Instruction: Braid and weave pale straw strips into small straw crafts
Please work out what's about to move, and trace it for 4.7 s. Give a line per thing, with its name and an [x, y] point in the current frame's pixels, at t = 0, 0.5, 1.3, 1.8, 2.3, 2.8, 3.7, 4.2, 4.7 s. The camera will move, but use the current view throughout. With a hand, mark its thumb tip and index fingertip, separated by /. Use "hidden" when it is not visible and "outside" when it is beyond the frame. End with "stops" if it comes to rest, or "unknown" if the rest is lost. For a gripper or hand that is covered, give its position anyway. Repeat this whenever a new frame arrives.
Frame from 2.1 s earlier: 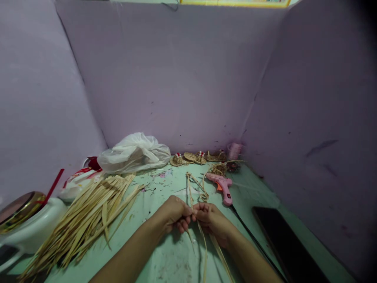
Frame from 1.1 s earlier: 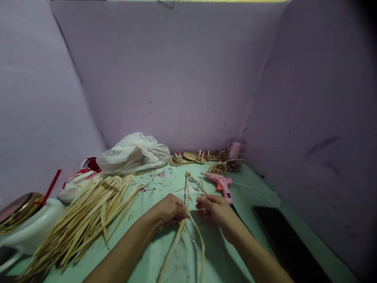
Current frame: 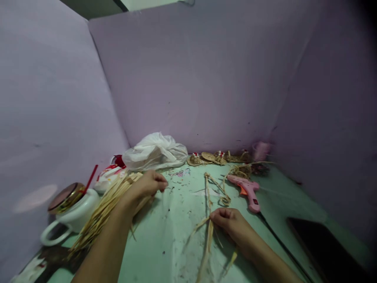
pale straw strip: [144, 200] [142, 199] [182, 251] [183, 240] [179, 238] [178, 242] [183, 239] [203, 245] [205, 244]
left hand: [165, 188]/[166, 190] [159, 186]/[159, 185] [200, 222]/[200, 228] [197, 210]/[195, 213] [202, 207]/[198, 207] [200, 207]/[200, 207] [197, 216]/[193, 214] [208, 215]/[207, 215] [208, 214]/[208, 216]

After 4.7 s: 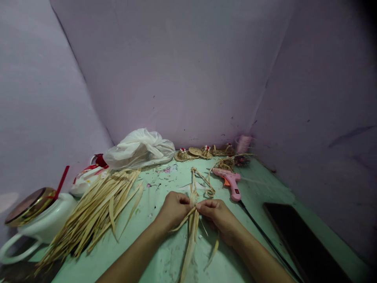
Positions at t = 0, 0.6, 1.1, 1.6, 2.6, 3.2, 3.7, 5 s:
pale straw strip: [190, 237] [190, 242] [190, 244] [189, 244] [181, 231] hidden hidden hidden
left hand: [194, 208]/[194, 209] [191, 210]/[191, 213] [170, 182]/[167, 182] unknown

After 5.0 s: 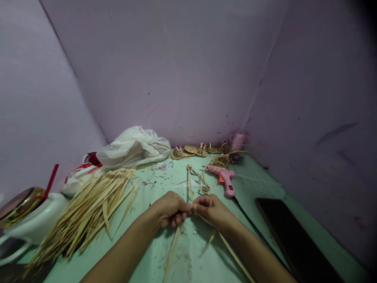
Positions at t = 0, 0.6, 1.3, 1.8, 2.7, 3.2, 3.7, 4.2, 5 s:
left hand: [193, 207]/[190, 213] [188, 210]/[184, 212] [186, 209]/[184, 210] [180, 215]/[181, 219] [192, 214]/[194, 218] [187, 216]/[185, 218] [189, 215]/[187, 217] [187, 217]/[185, 217] [200, 243]/[200, 243]
right hand: [190, 208]/[194, 213] [196, 212]/[194, 218] [189, 205]/[188, 203] [188, 211]/[191, 213] [188, 209]/[193, 216] [197, 214]/[194, 218] [193, 245]/[192, 249] [185, 212]/[188, 214] [188, 214]/[191, 215]

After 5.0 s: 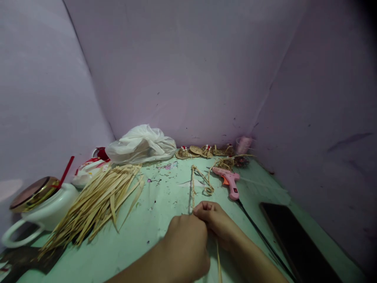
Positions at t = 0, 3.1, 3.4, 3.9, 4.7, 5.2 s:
pale straw strip: [135, 197] [170, 192] [202, 227] [220, 232] [228, 250] hidden
left hand: [206, 240]/[205, 240] [194, 224]/[190, 222] [191, 219]/[190, 217] [193, 215]/[189, 216] [190, 217]/[190, 219] [185, 218]/[183, 222]
right hand: [194, 212]/[196, 213] [172, 176]/[177, 171] [207, 209]/[208, 214] [201, 213]/[199, 220] [196, 218]/[195, 219] [192, 216]/[193, 218]

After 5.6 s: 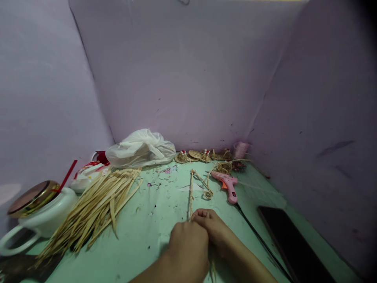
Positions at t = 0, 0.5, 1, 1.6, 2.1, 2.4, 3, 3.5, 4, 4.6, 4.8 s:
pale straw braid: [191, 208] [195, 206] [196, 207] [196, 205] [197, 211] [197, 210] [199, 209] [200, 210] [201, 210] [196, 211] [196, 209]
right hand: [192, 220]/[193, 223] [192, 215]/[197, 223] [200, 219]/[204, 225] [196, 212]/[200, 217] [196, 221]/[202, 223] [198, 223]/[202, 223] [198, 221]/[202, 225] [206, 230]/[206, 237] [204, 217]/[210, 230] [197, 228]/[200, 235] [196, 227]/[199, 234]

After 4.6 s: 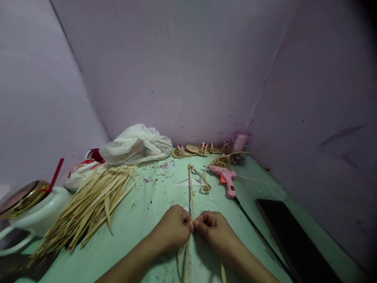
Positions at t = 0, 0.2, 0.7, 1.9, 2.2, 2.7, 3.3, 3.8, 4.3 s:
left hand: [192, 228]/[188, 235] [188, 227]/[187, 236] [201, 243]/[199, 246] [193, 229]/[191, 233] [194, 226]/[190, 231] [200, 227]/[194, 234] [190, 230]/[187, 239] [201, 271]/[203, 255] [197, 227]/[199, 236]
right hand: [193, 224]/[196, 230] [191, 223]/[195, 230] [190, 220]/[196, 225] [206, 227]/[202, 233] [199, 243]/[194, 240] [201, 213]/[201, 217] [195, 229]/[197, 231] [195, 230]/[197, 233] [194, 226]/[197, 231]

